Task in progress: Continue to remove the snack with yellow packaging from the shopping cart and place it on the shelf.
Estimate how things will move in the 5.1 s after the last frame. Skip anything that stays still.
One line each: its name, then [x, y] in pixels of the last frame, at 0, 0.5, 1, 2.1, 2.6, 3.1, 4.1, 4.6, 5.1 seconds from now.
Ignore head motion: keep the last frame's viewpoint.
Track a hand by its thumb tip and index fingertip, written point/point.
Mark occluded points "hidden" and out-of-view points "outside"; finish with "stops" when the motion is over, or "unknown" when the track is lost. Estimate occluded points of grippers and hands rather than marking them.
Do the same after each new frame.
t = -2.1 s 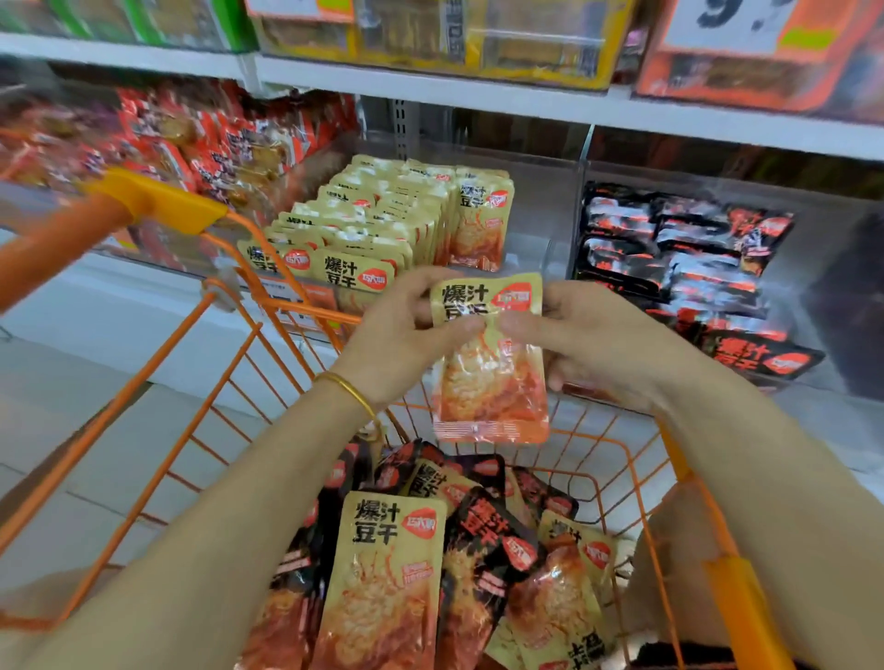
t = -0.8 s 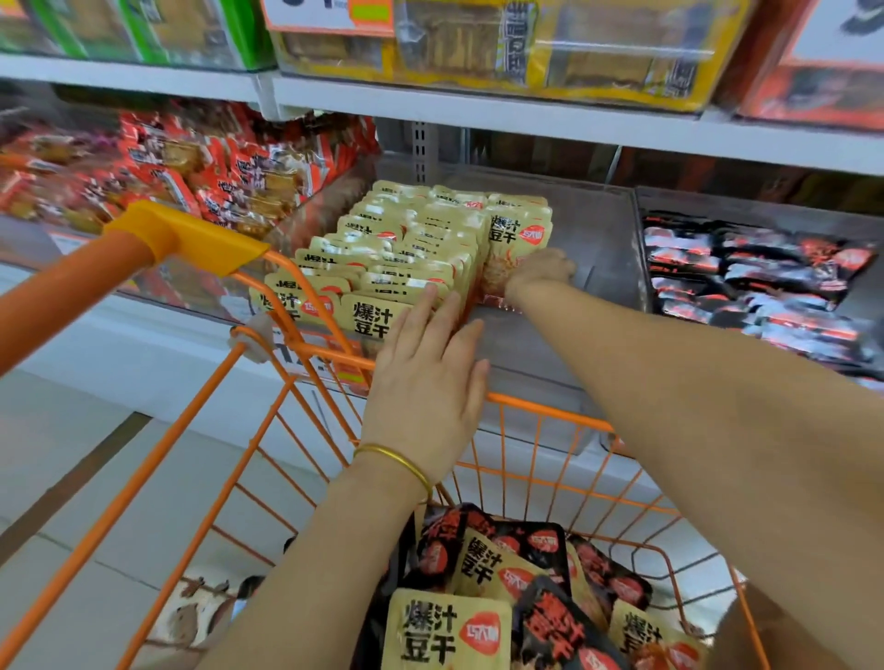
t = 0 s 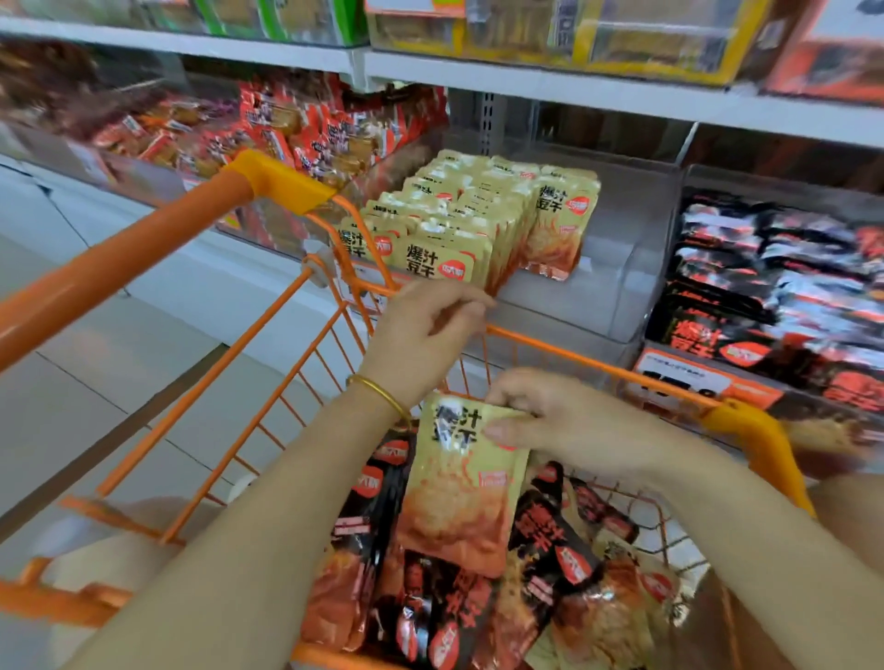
yellow snack packet: [463, 481] [544, 229] [570, 240] [560, 231] [565, 237] [565, 237] hidden hidden hidden
yellow snack packet: [492, 487] [492, 487] [492, 487] [492, 487] [492, 487] [490, 488] [561, 230] [563, 241] [550, 230]
left hand: [477, 302]/[497, 306] [508, 231]/[493, 227] [490, 293]/[488, 271] [490, 288]/[492, 272] [461, 331]/[470, 328] [476, 359]/[479, 355] [490, 295]/[484, 267] [487, 292]/[485, 266] [485, 286]/[490, 263]
right hand: [476, 428]/[492, 430] [524, 223]/[528, 212] [561, 243]/[591, 245] [575, 244]/[593, 239] [485, 466]/[517, 470] [503, 491]/[534, 467] [558, 234]/[568, 232] [559, 245]/[597, 232] [556, 224]/[562, 215]

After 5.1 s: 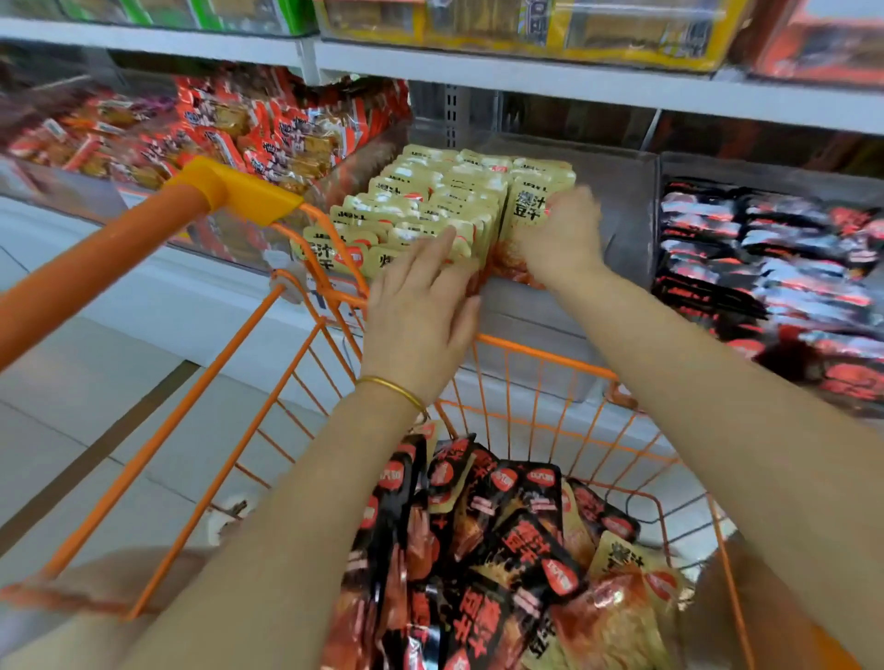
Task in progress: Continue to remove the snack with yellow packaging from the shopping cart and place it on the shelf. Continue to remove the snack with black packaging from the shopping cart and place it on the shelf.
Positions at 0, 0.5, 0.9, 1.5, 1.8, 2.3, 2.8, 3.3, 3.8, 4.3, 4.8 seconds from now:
black snack packet: [522, 566] [518, 571] [524, 509] [644, 492] [732, 431] outside [823, 251] [858, 253] [864, 245] stops
yellow snack packet: [615, 622] [615, 622] [615, 622] [615, 622] [615, 622] [615, 622] [615, 622] [615, 622] [654, 636] [640, 571] [649, 442]
left hand: [469, 298]/[470, 272] [494, 373]/[514, 370] [538, 380]/[553, 374] [696, 448]/[698, 421] [777, 373]/[765, 340] outside/[857, 313] [849, 366]/[824, 326] [836, 358]/[825, 324] [654, 467]/[658, 466] [687, 457]/[673, 469] [677, 464]/[672, 454]
right hand: [537, 224]/[542, 214] [514, 546]/[555, 548] [556, 491]/[564, 498] [721, 443]/[708, 444] [807, 448]/[829, 457] outside [880, 267]/outside outside [686, 567]/[698, 575] [751, 547]/[766, 565] [792, 460]/[807, 469]

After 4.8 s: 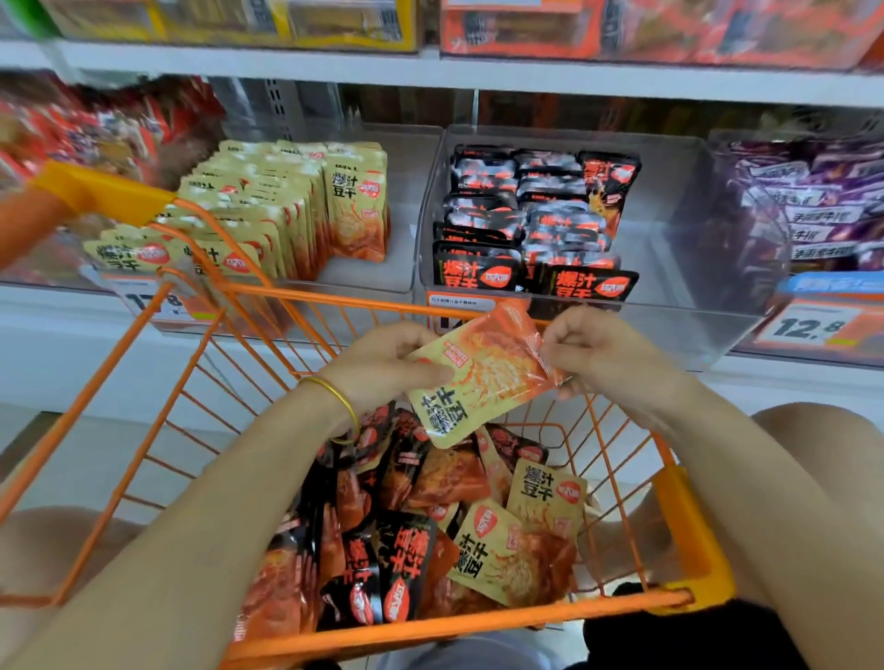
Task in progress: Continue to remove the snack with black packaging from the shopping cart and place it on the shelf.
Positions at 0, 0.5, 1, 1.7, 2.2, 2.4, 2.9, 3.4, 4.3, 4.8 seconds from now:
yellow snack packet: [483, 373] [358, 306] [364, 215] [361, 213] stops
black snack packet: [449, 470] [449, 470] [449, 470] [449, 470] [449, 470] [449, 470] [422, 447] [503, 349] [616, 205] [600, 190]
left hand: [455, 372]/[451, 366] [326, 239]/[320, 221] [318, 290]/[317, 278] [315, 285]/[316, 277] [325, 287]/[331, 265] [353, 346]/[363, 341] [360, 361]/[374, 354] [464, 281]/[470, 258] [553, 247]/[542, 235] [551, 246]/[541, 231]
right hand: [538, 350]/[542, 353] [356, 302]/[362, 299] [363, 224]/[378, 222] [371, 215]/[396, 214] [379, 364]/[367, 368] [414, 429]/[443, 425] [421, 454]/[422, 435] [497, 328]/[488, 322] [631, 216]/[639, 208] [602, 218]/[626, 210]

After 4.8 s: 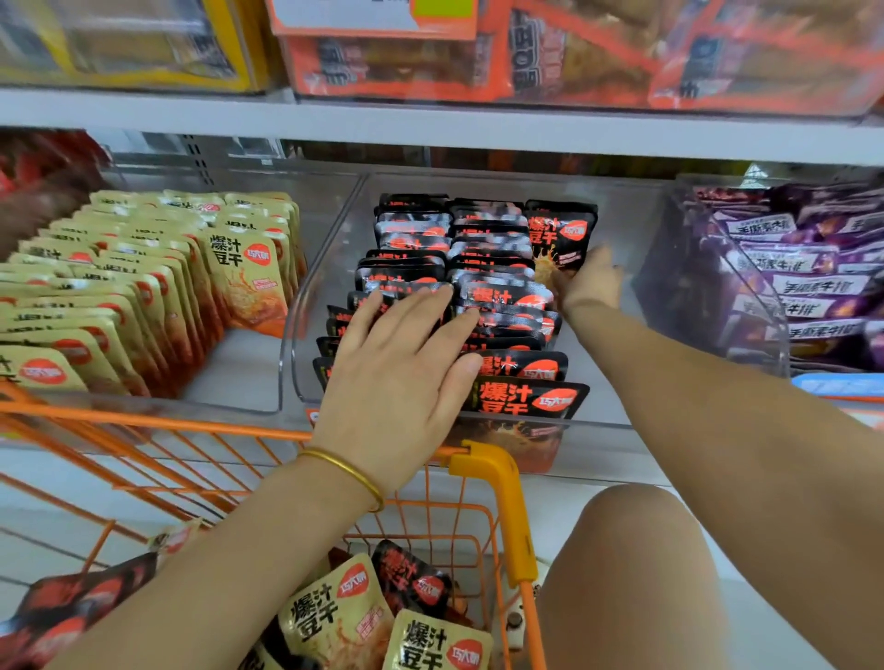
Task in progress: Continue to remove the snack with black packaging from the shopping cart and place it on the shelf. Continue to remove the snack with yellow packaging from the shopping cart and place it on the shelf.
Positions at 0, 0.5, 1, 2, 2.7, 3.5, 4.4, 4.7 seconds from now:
yellow snack packet: [439, 646] [439, 646] outside [169, 259] [266, 279] [241, 283] stops
black snack packet: hidden hidden hidden outside outside outside [263, 507] [605, 274]
left hand: [470, 348]/[466, 315] [355, 408]/[378, 382] [207, 518]/[252, 508] [62, 355]/[48, 312] [129, 407]/[167, 401] [7, 428]/[49, 406] [233, 374]/[232, 381] [441, 327]/[443, 304]
right hand: [560, 274]/[587, 264] [520, 284]/[521, 260] [372, 608]/[377, 589] [155, 279]/[155, 265] [274, 296]/[317, 275] [58, 580]/[76, 558] [232, 515]/[214, 484] [617, 257]/[607, 256]

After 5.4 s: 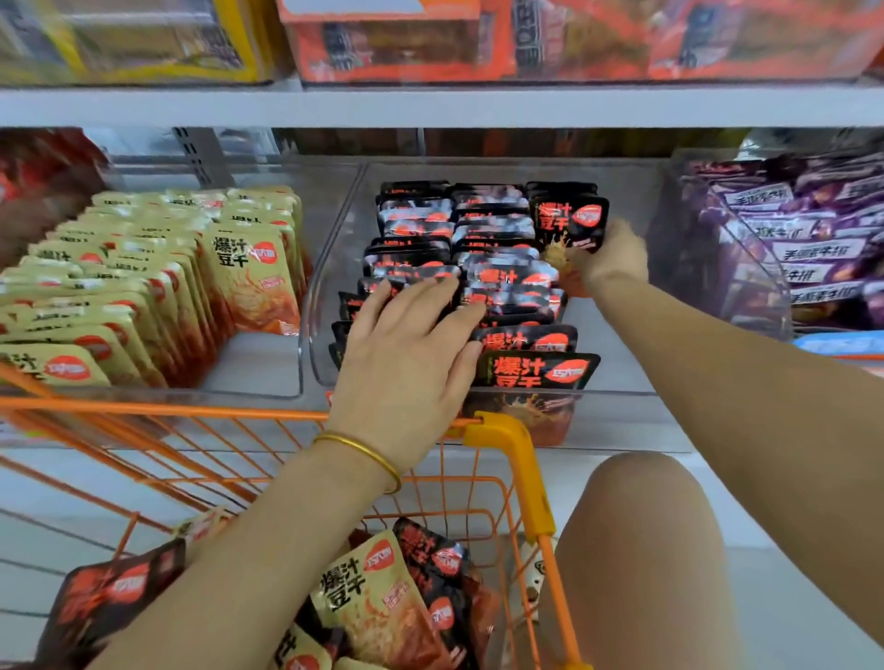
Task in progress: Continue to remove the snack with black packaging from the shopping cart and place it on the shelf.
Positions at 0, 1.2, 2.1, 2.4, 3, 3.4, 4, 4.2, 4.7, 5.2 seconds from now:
black snack packet: [566, 238] [470, 264] hidden hidden hidden hidden hidden hidden hidden hidden
black snack packet: hidden outside [489, 327] [624, 226] [563, 243] [563, 242] [547, 252] [547, 252] [547, 252] hidden
black snack packet: hidden hidden hidden hidden hidden hidden outside outside [108, 628] [542, 330]
left hand: [469, 338]/[471, 311] [59, 528]/[112, 491] [372, 287]/[372, 240] [511, 314]/[498, 299] [510, 312]/[498, 311] [514, 313]/[499, 309] [139, 504]/[170, 484] [103, 531]/[150, 489] [157, 529]/[150, 471] [422, 308]/[433, 280]
right hand: [571, 246]/[594, 235] [123, 578]/[160, 558] [532, 279]/[552, 281] [668, 206]/[692, 202] [605, 240]/[605, 233] [592, 241]/[619, 228] [195, 576]/[194, 551] [171, 554]/[206, 524] [188, 503]/[208, 485] [564, 289]/[544, 302]

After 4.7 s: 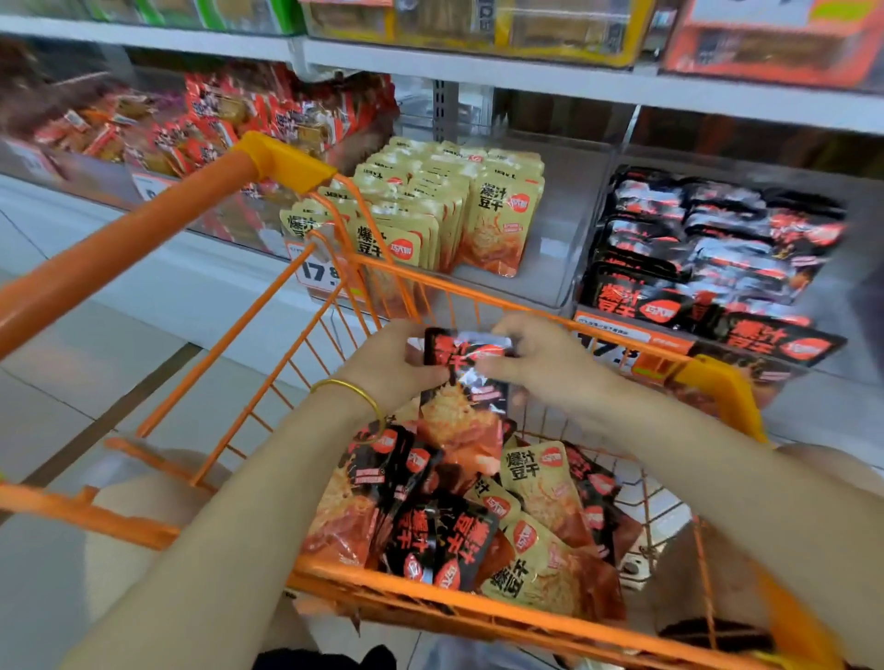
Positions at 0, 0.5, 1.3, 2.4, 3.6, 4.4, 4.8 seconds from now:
black snack packet: [464, 398] [879, 272] [805, 259] [864, 250] [864, 250] hidden hidden
black snack packet: [352, 495] [352, 495] [352, 495] [352, 495] [572, 357] [803, 273] [797, 264]
left hand: [450, 367]/[437, 332] [720, 255]/[734, 236] [756, 292]/[730, 278] [460, 336]/[475, 340] [553, 282]/[562, 287] [758, 288]/[725, 277] [752, 287]/[723, 278]
right hand: [474, 357]/[484, 350] [847, 269]/[828, 274] [809, 266]/[832, 252] [527, 365]/[527, 355] [559, 351]/[547, 334] [797, 282]/[810, 282] [781, 284]/[800, 284]

